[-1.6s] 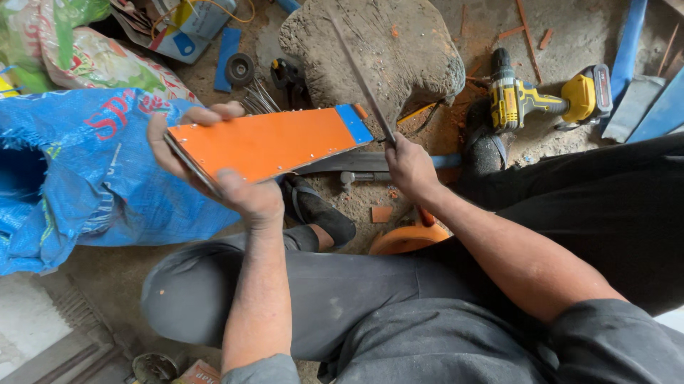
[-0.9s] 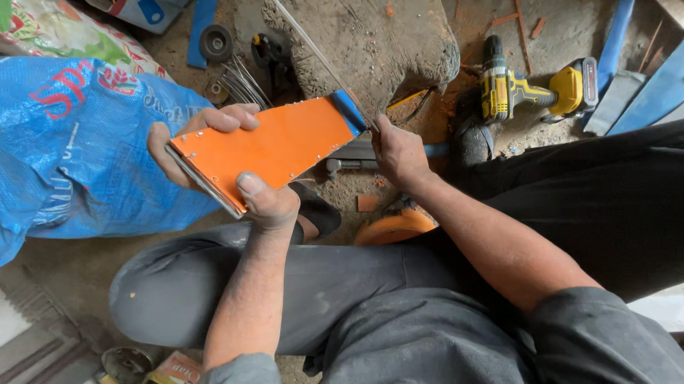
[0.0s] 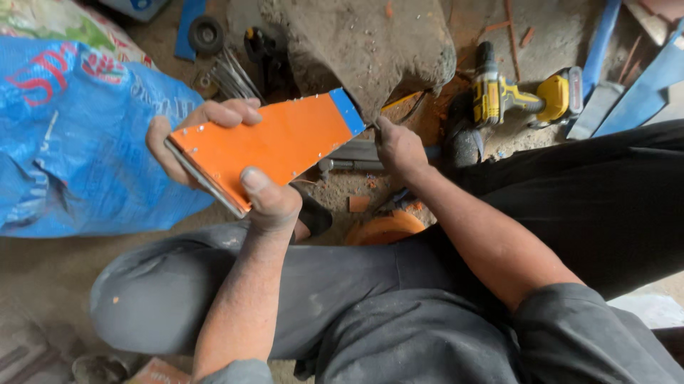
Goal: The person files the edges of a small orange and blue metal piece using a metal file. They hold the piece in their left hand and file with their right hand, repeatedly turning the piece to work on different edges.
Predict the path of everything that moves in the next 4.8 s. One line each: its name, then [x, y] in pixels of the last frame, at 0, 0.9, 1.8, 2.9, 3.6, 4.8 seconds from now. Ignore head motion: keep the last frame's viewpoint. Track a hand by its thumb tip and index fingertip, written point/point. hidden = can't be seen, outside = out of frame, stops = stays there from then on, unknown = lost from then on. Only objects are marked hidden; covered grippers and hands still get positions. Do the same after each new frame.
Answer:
orange and blue riveted sheath: [267, 144] [234, 139] [204, 139] [257, 68] [274, 59] [282, 59]
large knife with red handle: [347, 96] [363, 89] [385, 83] [353, 94] [342, 94] [351, 89]
left hand: [256, 166]/[153, 118] [199, 174]/[115, 141] [58, 160]/[40, 109] [170, 51]/[134, 38] [192, 35]/[183, 21] [192, 37]/[188, 26]
right hand: [378, 131]/[378, 125] [378, 129]/[377, 130] [390, 128]/[387, 135] stops

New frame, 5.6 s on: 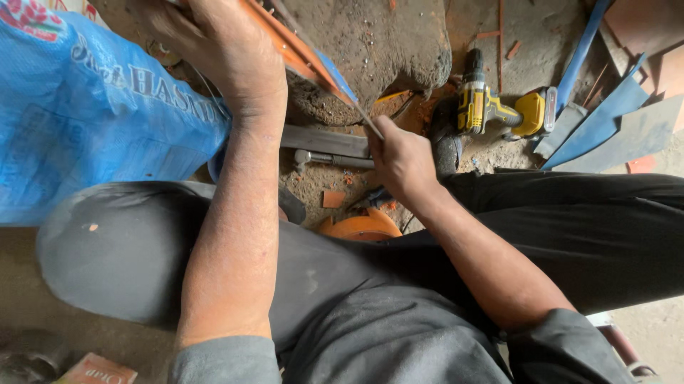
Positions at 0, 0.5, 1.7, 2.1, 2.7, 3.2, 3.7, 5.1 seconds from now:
orange and blue riveted sheath: [283, 41] [255, 45] [238, 50] [254, 41] [238, 49] [240, 45] [248, 52] [259, 22]
large knife with red handle: [337, 83] [335, 90] [332, 88] [363, 70] [337, 75] [357, 67] [354, 70] [343, 73]
left hand: outside outside [220, 18]/outside [239, 29]/outside [253, 39]/[224, 6] [257, 46]/[236, 20] [272, 55]/[252, 25] outside
right hand: [368, 135]/[375, 137] [366, 130]/[377, 135] [371, 143]/[378, 137] [377, 132]/[380, 121] [374, 136]/[379, 129] [375, 127]/[382, 129] [376, 132]/[382, 129] [370, 128]/[377, 126]

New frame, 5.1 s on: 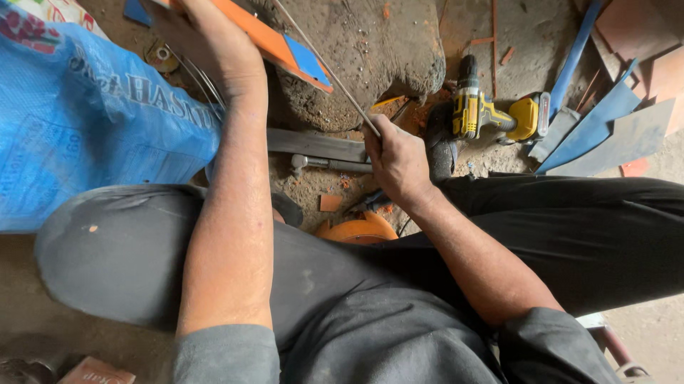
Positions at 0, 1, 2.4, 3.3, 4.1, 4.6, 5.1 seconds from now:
orange and blue riveted sheath: [254, 32] [249, 41] [269, 42] [265, 35] [263, 39] [253, 33] [260, 38]
large knife with red handle: [337, 80] [325, 89] [336, 87] [352, 83] [333, 86] stops
left hand: outside outside outside [213, 2]/outside [206, 2]/outside [211, 7]/outside [212, 8]/outside

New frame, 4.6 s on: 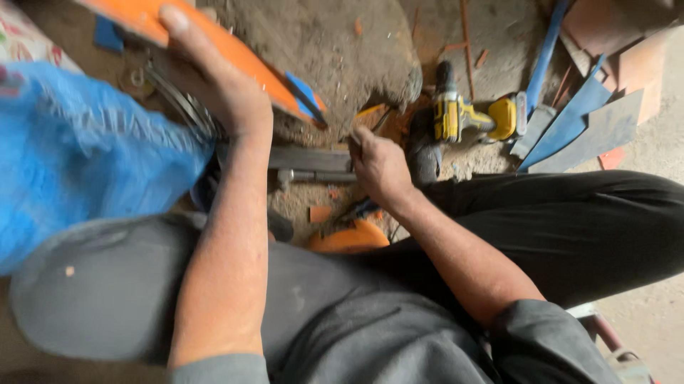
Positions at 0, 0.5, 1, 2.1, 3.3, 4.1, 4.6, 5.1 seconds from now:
orange and blue riveted sheath: [227, 48] [234, 52] [239, 51] [261, 79] [337, 134] [326, 115] [326, 116] [330, 119]
large knife with red handle: [321, 91] [318, 90] [362, 83] [394, 87] [384, 108] [311, 87] [322, 98] [294, 98]
left hand: [179, 26]/[182, 11] [181, 26]/[186, 13] [163, 12]/outside [154, 0]/outside [351, 214]/[290, 72] [346, 158]/[275, 75] [356, 169]/[270, 74] [357, 166]/[275, 82]
right hand: [349, 138]/[356, 140] [352, 149]/[357, 141] [363, 131]/[365, 144] [368, 146]/[366, 145] [343, 161]/[342, 160] [388, 209]/[389, 185] [392, 212]/[393, 190] [389, 218]/[391, 197]

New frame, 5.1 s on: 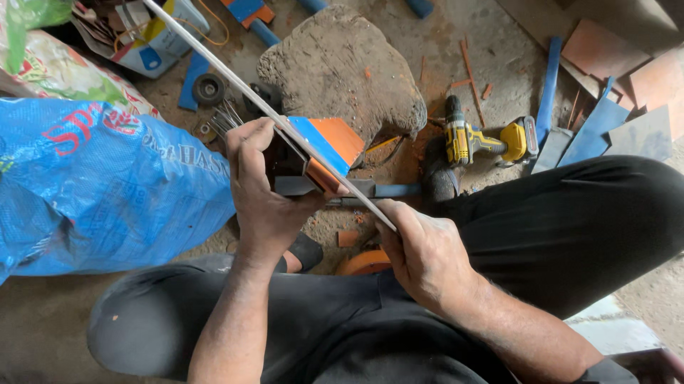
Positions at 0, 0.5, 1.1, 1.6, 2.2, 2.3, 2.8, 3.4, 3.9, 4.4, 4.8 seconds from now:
orange and blue riveted sheath: [321, 149] [311, 149] [314, 145] [316, 141] [314, 151] [331, 163] [331, 162] [322, 166] [320, 165] [322, 163] [320, 158]
large knife with red handle: [294, 137] [299, 130] [290, 131] [288, 130] [314, 132] [324, 139] [310, 137] [345, 135] [317, 140] [298, 129] [315, 130]
left hand: [349, 185]/[276, 126] [347, 185]/[273, 124] [346, 182]/[272, 125] [345, 177]/[273, 127] [348, 189]/[279, 126] [359, 202]/[296, 134] [352, 214]/[295, 138] [348, 208]/[285, 138] [343, 208]/[283, 140] [349, 203]/[284, 136] [348, 194]/[279, 127]
right hand: [380, 229]/[378, 209] [382, 225]/[378, 205] [378, 226]/[374, 205] [374, 220]/[371, 199] [384, 219]/[382, 198] [382, 222]/[380, 199] [372, 224]/[371, 205] [381, 225]/[382, 208] [372, 223]/[375, 209] [366, 221]/[369, 205] [382, 223]/[383, 210]

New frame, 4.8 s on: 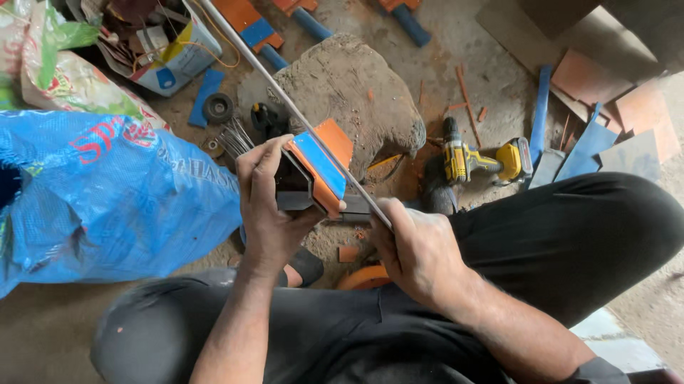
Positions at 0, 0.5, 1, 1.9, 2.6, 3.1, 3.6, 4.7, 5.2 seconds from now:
orange and blue riveted sheath: [321, 163] [325, 166] [329, 163] [340, 175] [352, 190] [302, 167] [230, 148] [359, 195] [349, 202]
large knife with red handle: [315, 137] [334, 144] [309, 132] [328, 139] [335, 150] [326, 171] [408, 155] [348, 151] [379, 143]
left hand: [347, 198]/[282, 132] [346, 207]/[288, 135] [351, 202]/[289, 134] [360, 207]/[308, 147] [301, 150]/[324, 156] [275, 135]/[300, 139] [217, 144]/[217, 106] [316, 149]/[338, 144] [371, 251]/[351, 225]
right hand: [379, 227]/[380, 214] [379, 225]/[378, 208] [374, 219]/[382, 210] [383, 231]/[381, 210] [390, 243]/[389, 223] [398, 266]/[393, 252] [412, 229]/[405, 216] [382, 253]/[386, 236] [394, 230]/[378, 215]

